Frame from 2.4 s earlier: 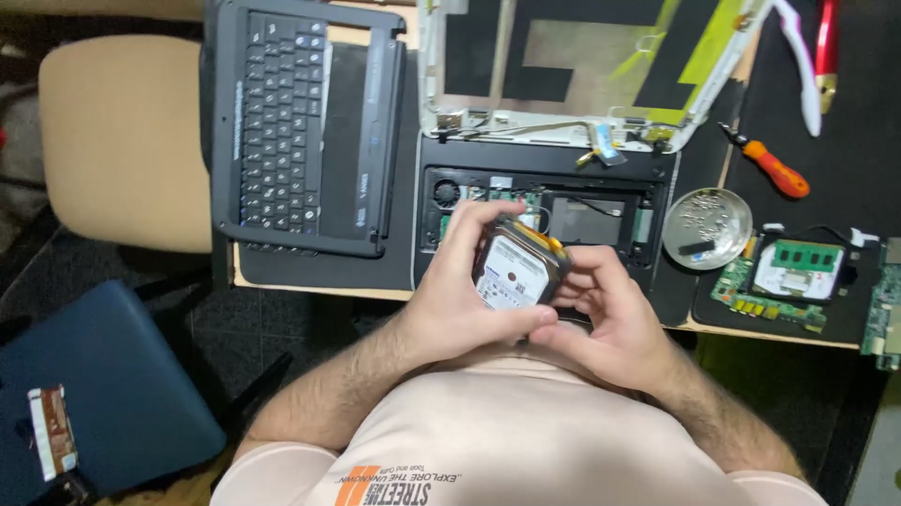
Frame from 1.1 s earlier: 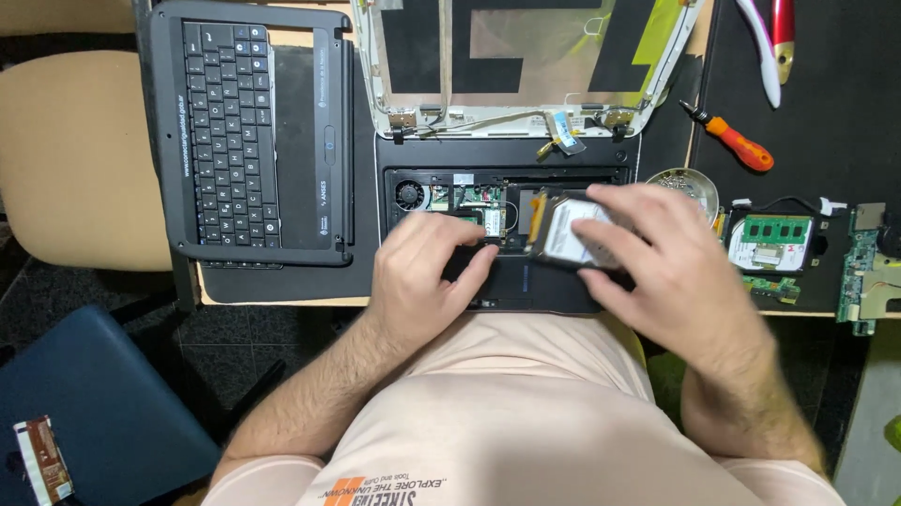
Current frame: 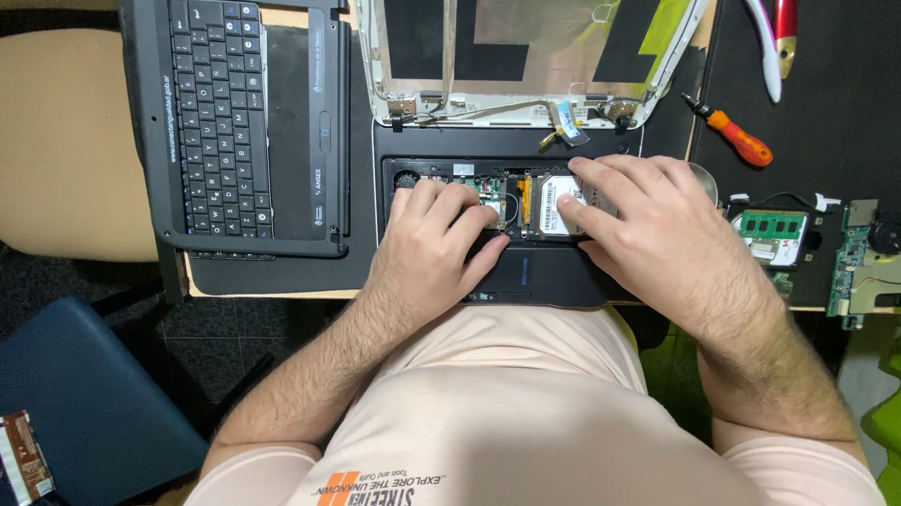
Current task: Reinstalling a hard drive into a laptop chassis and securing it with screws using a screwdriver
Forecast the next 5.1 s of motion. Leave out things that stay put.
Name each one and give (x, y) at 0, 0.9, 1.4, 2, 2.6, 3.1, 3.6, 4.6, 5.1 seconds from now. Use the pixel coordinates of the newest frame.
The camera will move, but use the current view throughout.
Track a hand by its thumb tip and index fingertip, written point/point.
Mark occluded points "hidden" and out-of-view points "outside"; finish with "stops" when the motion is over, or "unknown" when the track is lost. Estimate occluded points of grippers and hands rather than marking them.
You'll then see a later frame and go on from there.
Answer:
2.5-inch hard drive with white label in metal caddy: (574, 205) (574, 205) (572, 205) (570, 206) (562, 206) (559, 205) (558, 205) stops
left hand: (504, 234)/(487, 219) (465, 221)/(449, 214) (466, 220)/(444, 191) (473, 223)/(444, 187) stops
right hand: (596, 235)/(567, 207) (626, 234)/(577, 188) (614, 236)/(574, 191) (612, 237)/(570, 193) (603, 241)/(570, 194) (604, 232)/(571, 191) (604, 229)/(570, 191) (597, 220)/(566, 193) (597, 205)/(565, 193)

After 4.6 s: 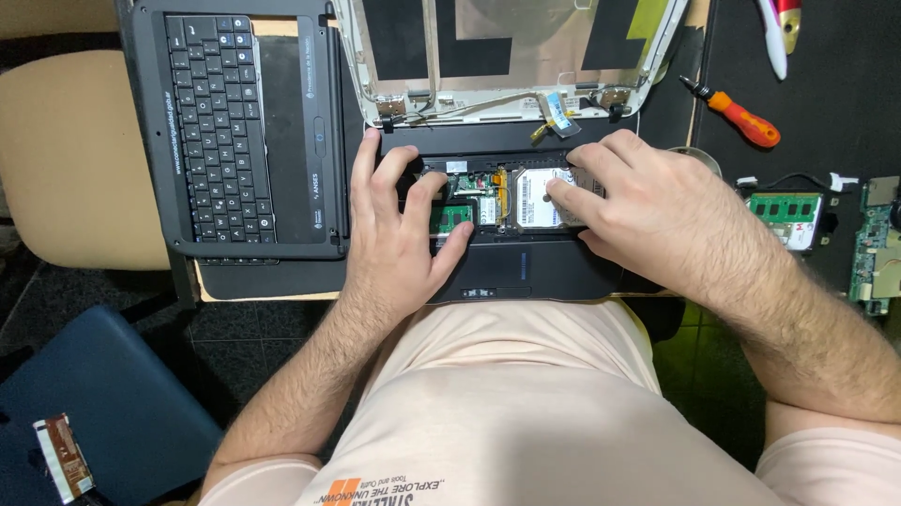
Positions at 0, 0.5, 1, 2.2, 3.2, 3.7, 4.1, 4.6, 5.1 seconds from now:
left hand: (464, 218)/(441, 181) (466, 216)/(440, 181) (466, 216)/(441, 181) (533, 187)/(531, 177) (535, 169)/(527, 181) (535, 172)/(528, 184) (535, 181)/(527, 182) (526, 185)/(527, 187) (519, 212)/(529, 181)
right hand: (598, 212)/(564, 185) (596, 196)/(562, 186) (593, 204)/(559, 182) (597, 209)/(565, 188) (592, 198)/(568, 184) (590, 217)/(587, 175) (593, 227)/(601, 158) (591, 223)/(607, 167) (604, 219)/(609, 162)

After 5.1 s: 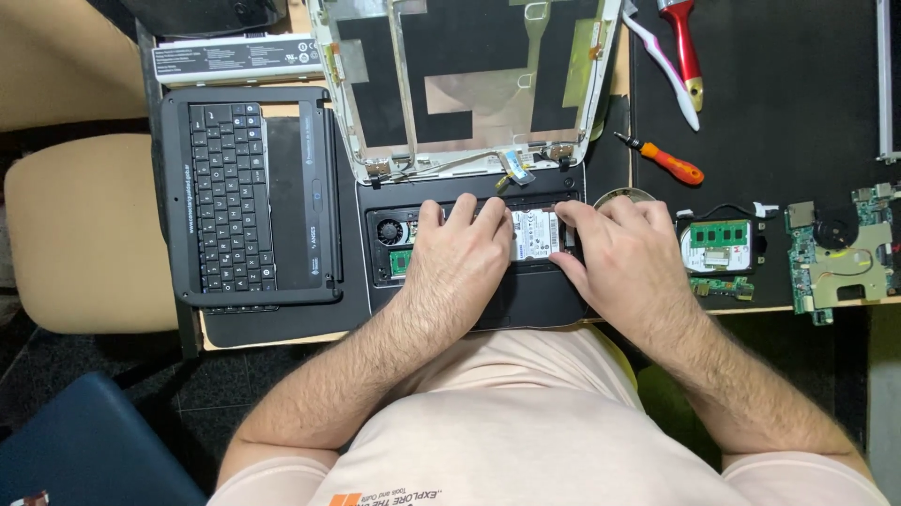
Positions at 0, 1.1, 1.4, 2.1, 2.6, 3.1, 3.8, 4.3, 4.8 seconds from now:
orange-handled screwdriver: (664, 160) (664, 160) (664, 160) (664, 160) (665, 152) (562, 219) (519, 195) stops
left hand: (491, 251)/(497, 224) (492, 251)/(499, 224) (491, 247)/(498, 220) (463, 248)/(449, 233) (453, 260)/(435, 267) (498, 291)/(474, 228) stops
right hand: (565, 253)/(561, 205) (563, 253)/(559, 204) (559, 252)/(556, 202) (601, 211)/(604, 189) (666, 161)/(671, 148) (547, 216)/(559, 206) (499, 197)/(529, 180) stops

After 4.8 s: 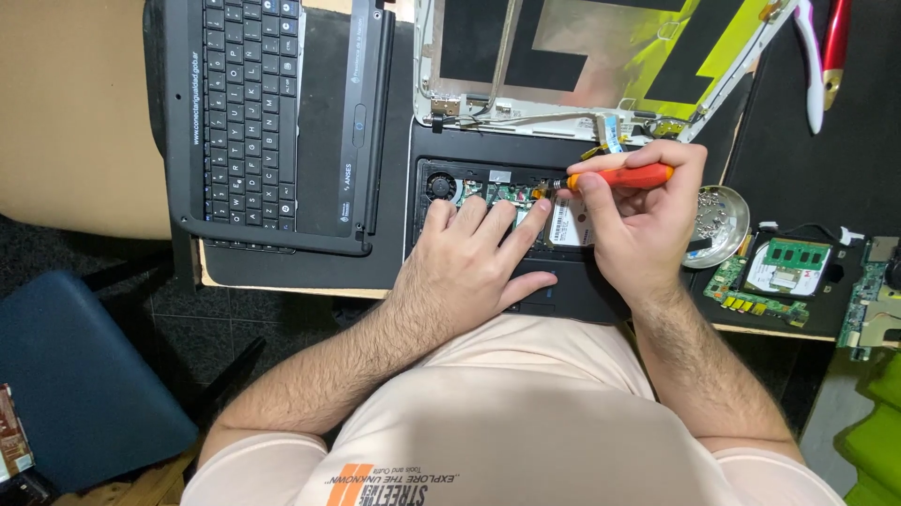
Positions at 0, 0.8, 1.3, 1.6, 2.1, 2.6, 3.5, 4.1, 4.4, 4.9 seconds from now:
orange-handled screwdriver: (614, 179) (604, 194) (600, 205) (617, 203) (607, 199) (604, 199) (608, 201) (608, 199) (600, 202) (598, 203)
right hand: (585, 172)/(633, 164) (570, 184)/(621, 182) (567, 194)/(618, 198) (587, 185)/(641, 192) (575, 185)/(629, 190) (574, 184)/(625, 188) (579, 184)/(629, 190) (579, 183)/(630, 190) (572, 189)/(620, 195) (570, 192)/(618, 196)

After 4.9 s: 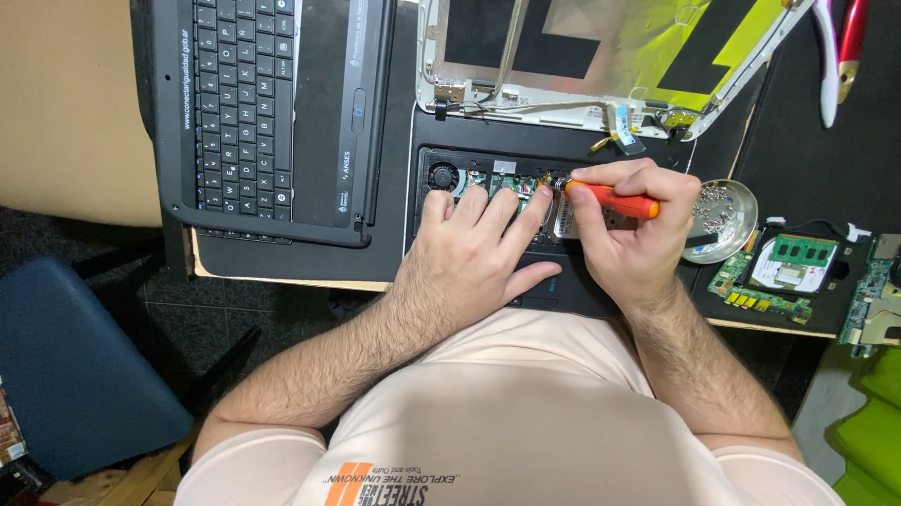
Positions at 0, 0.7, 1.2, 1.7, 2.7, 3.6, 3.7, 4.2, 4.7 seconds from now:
orange-handled screwdriver: (607, 198) (612, 199) (615, 198) (613, 198) (627, 182) (619, 184) stops
right hand: (577, 185)/(627, 191) (581, 186)/(633, 192) (586, 184)/(635, 191) (584, 187)/(634, 193) (594, 176)/(655, 174) (585, 175)/(641, 172) stops

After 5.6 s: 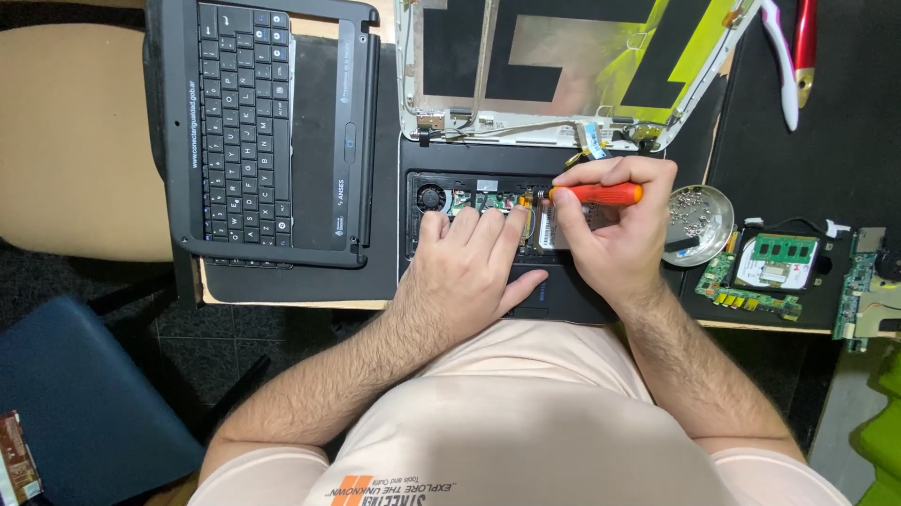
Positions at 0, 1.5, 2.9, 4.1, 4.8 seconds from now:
orange-handled screwdriver: (590, 194) (748, 291) (771, 251) (686, 278) (678, 284)
left hand: (545, 273)/(517, 211) (534, 260)/(534, 246) (530, 263)/(535, 240) (592, 266)/(596, 264) (592, 266)/(592, 267)
right hand: (562, 188)/(610, 182) (732, 278)/(757, 245) (743, 237)/(774, 239) (657, 275)/(695, 263) (640, 280)/(683, 268)

